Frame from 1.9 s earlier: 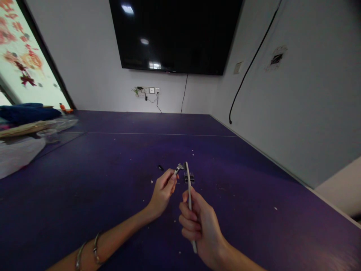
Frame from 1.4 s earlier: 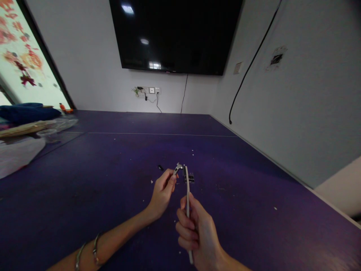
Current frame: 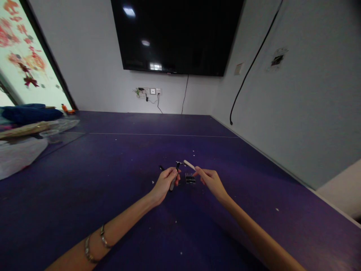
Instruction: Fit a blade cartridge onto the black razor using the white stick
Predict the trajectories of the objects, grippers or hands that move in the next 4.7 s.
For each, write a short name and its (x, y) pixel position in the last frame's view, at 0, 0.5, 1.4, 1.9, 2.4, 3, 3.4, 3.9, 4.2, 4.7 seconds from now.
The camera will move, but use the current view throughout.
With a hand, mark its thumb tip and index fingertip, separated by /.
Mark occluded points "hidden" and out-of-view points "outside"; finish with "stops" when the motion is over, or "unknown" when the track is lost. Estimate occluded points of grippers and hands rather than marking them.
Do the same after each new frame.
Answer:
black and grey razor handle: (175, 176) (176, 169) (180, 176) (180, 178) (180, 179) (179, 169) (178, 174) (178, 170) stops
white stick-like brush: (197, 170) (195, 164) (198, 164) (198, 164) (196, 166) (201, 164) (194, 169) (196, 170) (196, 167) (197, 166)
right hand: (197, 167)/(194, 176) (195, 161)/(194, 170) (196, 162)/(195, 169) (196, 161)/(195, 169) (195, 163)/(194, 170) (199, 161)/(202, 169) (193, 167)/(198, 174) (194, 170)/(199, 176) (195, 167)/(200, 174) (197, 166)/(202, 175)

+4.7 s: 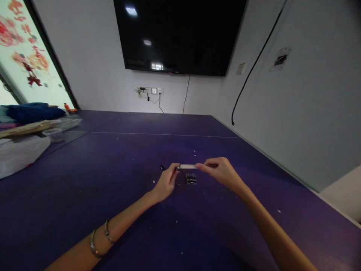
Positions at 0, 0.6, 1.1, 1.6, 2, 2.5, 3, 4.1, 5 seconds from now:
black and grey razor handle: (178, 169) (177, 170) (175, 171) (176, 169) (177, 168) (178, 167) (178, 171) (174, 168) (175, 185)
white stick-like brush: (199, 166) (192, 172) (185, 180) (180, 188) (180, 188) (183, 185) (187, 182) (184, 185) (193, 169)
left hand: (180, 171)/(185, 170) (180, 166)/(181, 167) (178, 166)/(180, 166) (179, 166)/(181, 167) (179, 166)/(182, 167) (181, 168)/(183, 169) (182, 167)/(182, 168) (178, 164)/(178, 164) (178, 178)/(180, 180)
right hand: (198, 167)/(203, 175) (188, 168)/(184, 170) (181, 174)/(180, 178) (180, 178)/(176, 185) (180, 180)/(176, 186) (182, 180)/(178, 186) (186, 175)/(183, 182) (183, 178)/(178, 182) (192, 169)/(190, 171)

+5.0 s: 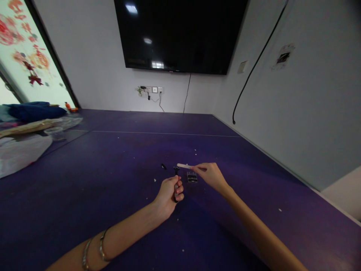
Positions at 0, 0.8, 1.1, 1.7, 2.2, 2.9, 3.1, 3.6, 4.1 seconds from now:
black and grey razor handle: (176, 184) (178, 186) (178, 186) (178, 187) (178, 185) (173, 175) (170, 168) (171, 169) (174, 172)
white stick-like brush: (194, 168) (192, 170) (193, 170) (194, 169) (194, 169) (199, 158) (200, 166) (189, 194) (188, 196)
left hand: (179, 177)/(181, 178) (182, 180)/(181, 182) (181, 180)/(182, 182) (181, 180)/(182, 181) (180, 178)/(181, 180) (178, 168)/(178, 168) (176, 160)/(176, 161) (177, 161)/(177, 163) (180, 165)/(181, 166)
right hand: (192, 168)/(191, 170) (192, 169)/(190, 172) (192, 168)/(190, 171) (193, 168)/(191, 170) (194, 168)/(192, 172) (198, 161)/(195, 161) (197, 162)/(197, 171) (187, 185)/(190, 193) (185, 183)/(189, 190)

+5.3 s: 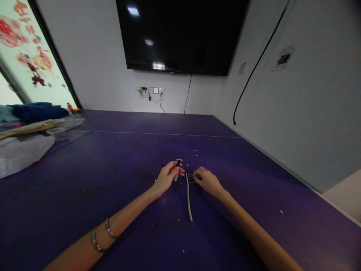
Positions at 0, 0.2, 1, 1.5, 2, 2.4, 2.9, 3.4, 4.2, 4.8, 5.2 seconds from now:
black and grey razor handle: (177, 170) (177, 170) (185, 178) (185, 181) (185, 180) (184, 180) (184, 180) (184, 180) (176, 172) (178, 175) (180, 177)
blade cartridge with green strip: hidden (191, 173) (188, 167) (186, 169) (185, 169) (186, 169) (185, 168) (185, 170) (179, 156) (179, 157) (179, 162)
left hand: (180, 167)/(182, 166) (180, 166)/(181, 165) (189, 184)/(182, 181) (191, 187)/(189, 186) (190, 186)/(188, 184) (190, 185)/(188, 185) (190, 186)/(187, 185) (190, 185)/(188, 187) (179, 165)/(180, 165) (180, 167)/(184, 168) (175, 166)/(177, 166)
right hand: (196, 177)/(193, 178) (196, 174)/(193, 175) (194, 167)/(188, 166) (193, 169)/(185, 167) (192, 170)/(184, 169) (193, 170)/(184, 169) (193, 171)/(185, 170) (194, 171)/(185, 172) (188, 173)/(184, 175) (177, 185)/(180, 194) (180, 185)/(184, 194)

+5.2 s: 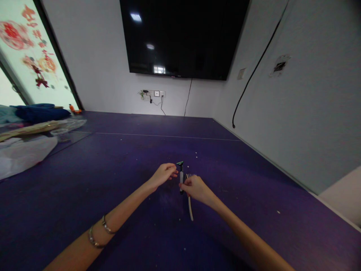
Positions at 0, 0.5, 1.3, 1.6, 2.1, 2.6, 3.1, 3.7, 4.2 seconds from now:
black and grey razor handle: (181, 178) (181, 185) (181, 188) stops
blade cartridge with green strip: (180, 163) (179, 174) (179, 174) (179, 174) (179, 174) hidden hidden hidden hidden
black blade cartridge: (166, 168) (166, 168) (166, 168) (165, 168) (171, 166) (183, 173) (184, 171) (185, 172) (193, 176)
left hand: (176, 167)/(178, 167) (163, 158)/(160, 154) (165, 171)/(165, 162) (167, 171)/(166, 163) (172, 170)/(173, 162) (183, 179)/(187, 167) (182, 176)/(184, 169) (181, 173)/(184, 172) (178, 173)/(181, 168)
right hand: (181, 185)/(185, 195) (182, 191)/(186, 198) (188, 183)/(193, 191) (191, 177)/(195, 185) (190, 172)/(188, 170) (183, 176)/(184, 173) (189, 172)/(187, 170) (190, 175)/(187, 173) (198, 178)/(196, 178)

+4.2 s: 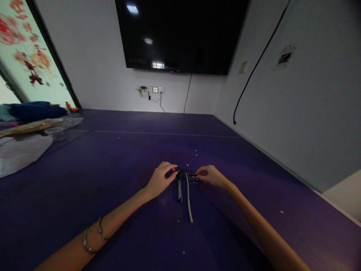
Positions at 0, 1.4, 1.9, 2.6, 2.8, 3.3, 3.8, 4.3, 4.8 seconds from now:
black and grey razor handle: (179, 188) (180, 185) (180, 183) (190, 175) (211, 176) (246, 185) (247, 185) (251, 187) (251, 187)
white stick-like brush: (188, 197) (188, 197) (188, 197) (188, 197) (188, 197) (188, 195) (187, 192) (209, 198) (242, 191)
blade cartridge with green strip: hidden (178, 172) (179, 172) (189, 159) (207, 159) (238, 171) (239, 172) (243, 174) (243, 174)
left hand: (176, 172)/(179, 167) (185, 192)/(179, 194) (180, 188)/(176, 193) (189, 185)/(184, 188) (187, 189)/(183, 193) (191, 192)/(184, 196) (188, 188)/(184, 193) (209, 194)/(205, 196) (208, 187)/(202, 189)
right hand: (198, 177)/(196, 177) (200, 172)/(198, 173) (196, 172)/(194, 172) (188, 171)/(187, 169) (208, 170)/(209, 167) (245, 181)/(245, 185) (245, 181)/(246, 184) (211, 182)/(208, 177) (237, 178)/(233, 181)

